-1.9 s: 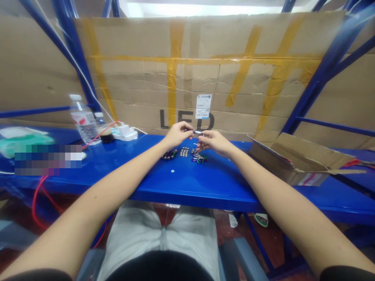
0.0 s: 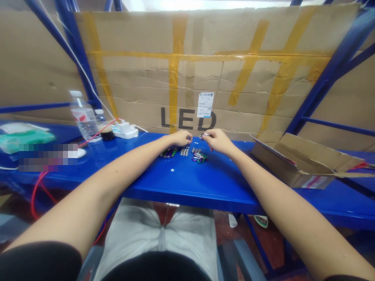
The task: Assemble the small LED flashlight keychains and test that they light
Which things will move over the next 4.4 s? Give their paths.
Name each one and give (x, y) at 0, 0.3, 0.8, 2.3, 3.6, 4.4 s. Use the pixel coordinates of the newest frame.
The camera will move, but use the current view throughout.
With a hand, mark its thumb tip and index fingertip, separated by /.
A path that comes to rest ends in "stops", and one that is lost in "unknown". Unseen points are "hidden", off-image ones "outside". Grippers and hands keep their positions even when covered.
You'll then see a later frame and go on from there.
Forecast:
dark mini flashlight keychain: (203, 136) (204, 136) (204, 136) (200, 136) (201, 136) (206, 147)
left hand: (189, 143)/(191, 145) (187, 145)/(190, 147) (182, 144)/(188, 145) (198, 138)/(195, 138) (202, 137)/(199, 136) (198, 141)/(197, 141)
right hand: (203, 137)/(204, 142) (203, 138)/(203, 143) (203, 138)/(203, 143) (197, 137)/(200, 138) (196, 136)/(201, 138) (206, 147)/(207, 148)

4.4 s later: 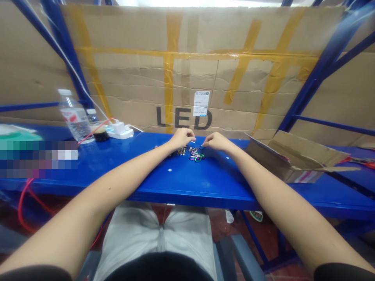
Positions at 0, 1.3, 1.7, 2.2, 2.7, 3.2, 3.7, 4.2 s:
left hand: (195, 140)/(194, 140) (176, 143)/(188, 145) (176, 144)/(188, 148) (174, 145)/(186, 146) (175, 143)/(185, 142) (163, 133)/(165, 135) (155, 143)/(159, 144) (158, 144)/(159, 144)

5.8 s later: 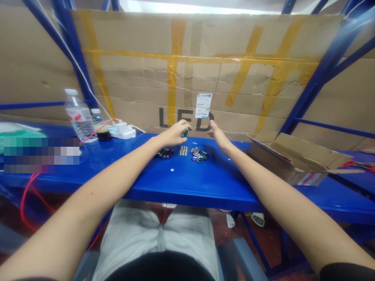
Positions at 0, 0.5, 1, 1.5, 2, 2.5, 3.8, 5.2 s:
green mini flashlight body: (186, 133) (199, 132) (201, 133) (200, 134) (200, 135) stops
left hand: (186, 138)/(192, 133) (199, 140)/(201, 127) (180, 144)/(185, 145) (175, 144)/(183, 149) (175, 143)/(183, 145) (172, 143)/(176, 145) (174, 141)/(176, 142) (198, 139)/(201, 138)
right hand: (212, 118)/(204, 123) (193, 138)/(197, 142) (197, 140)/(198, 139) stops

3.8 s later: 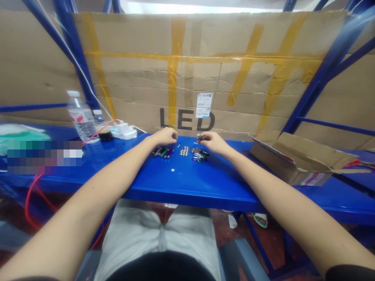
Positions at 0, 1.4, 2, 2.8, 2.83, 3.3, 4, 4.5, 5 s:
left hand: (175, 142)/(177, 142) (199, 139)/(201, 138) (199, 138)/(201, 137) (199, 139)/(202, 139) (199, 138)/(202, 139) (178, 142)/(182, 142) (178, 146)/(179, 147) (178, 144)/(181, 146) (199, 138)/(202, 138)

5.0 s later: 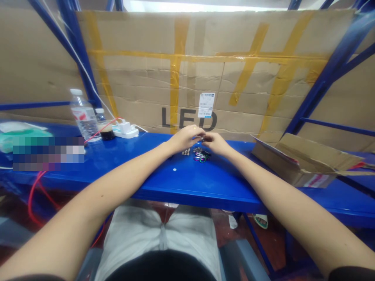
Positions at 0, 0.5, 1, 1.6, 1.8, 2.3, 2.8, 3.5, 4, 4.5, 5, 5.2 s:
green mini flashlight body: (204, 138) (204, 139) (204, 138) (203, 139) (203, 138) (203, 138) (204, 137) (198, 134) (189, 132) (192, 130) (195, 133) (196, 133)
green end cap with keychain clasp: hidden hidden hidden hidden hidden hidden hidden hidden (200, 148) (204, 133) stops
left hand: (201, 138)/(205, 138) (196, 134)/(200, 135) (200, 139)/(202, 141) (175, 147)/(178, 147) (174, 147)/(177, 147) (174, 147)/(177, 148) (201, 137)/(203, 139) (199, 134)/(199, 132) (190, 127)/(193, 123) (195, 133)/(197, 131) (200, 136)/(201, 136) (198, 132)/(198, 138)
right hand: (202, 144)/(197, 141) (202, 143)/(199, 141) (203, 143)/(200, 142) (202, 143)/(199, 142) (202, 143)/(198, 142) (202, 143)/(198, 142) (201, 144)/(197, 141) (198, 141)/(194, 137) (202, 150)/(199, 151) (205, 134)/(205, 135) (204, 134)/(204, 135) (203, 135)/(202, 137)

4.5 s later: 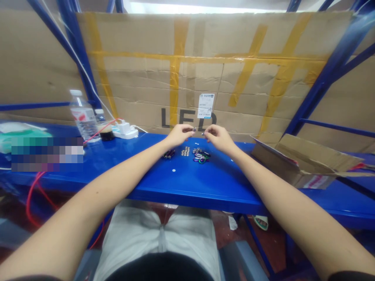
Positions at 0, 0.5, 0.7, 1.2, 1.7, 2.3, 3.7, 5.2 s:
green mini flashlight body: (191, 130) (194, 134) (195, 134) (196, 137) (198, 139) (200, 137) (190, 134) (194, 135)
green end cap with keychain clasp: (203, 133) (202, 134) (201, 134) (202, 138) (203, 139) (205, 139) (202, 145) (203, 140)
left hand: (195, 133)/(196, 132) (199, 137)/(200, 136) (197, 133)/(198, 139) (197, 136)/(197, 140) (200, 140)/(201, 141) (201, 139)/(204, 139) (196, 136)/(195, 135) (200, 139)/(199, 140)
right hand: (204, 134)/(204, 136) (203, 135)/(204, 136) (203, 135)/(202, 137) (203, 138)/(203, 143) (203, 140)/(208, 145) (204, 140)/(209, 141) (201, 152)/(204, 151) (203, 140)/(204, 141)

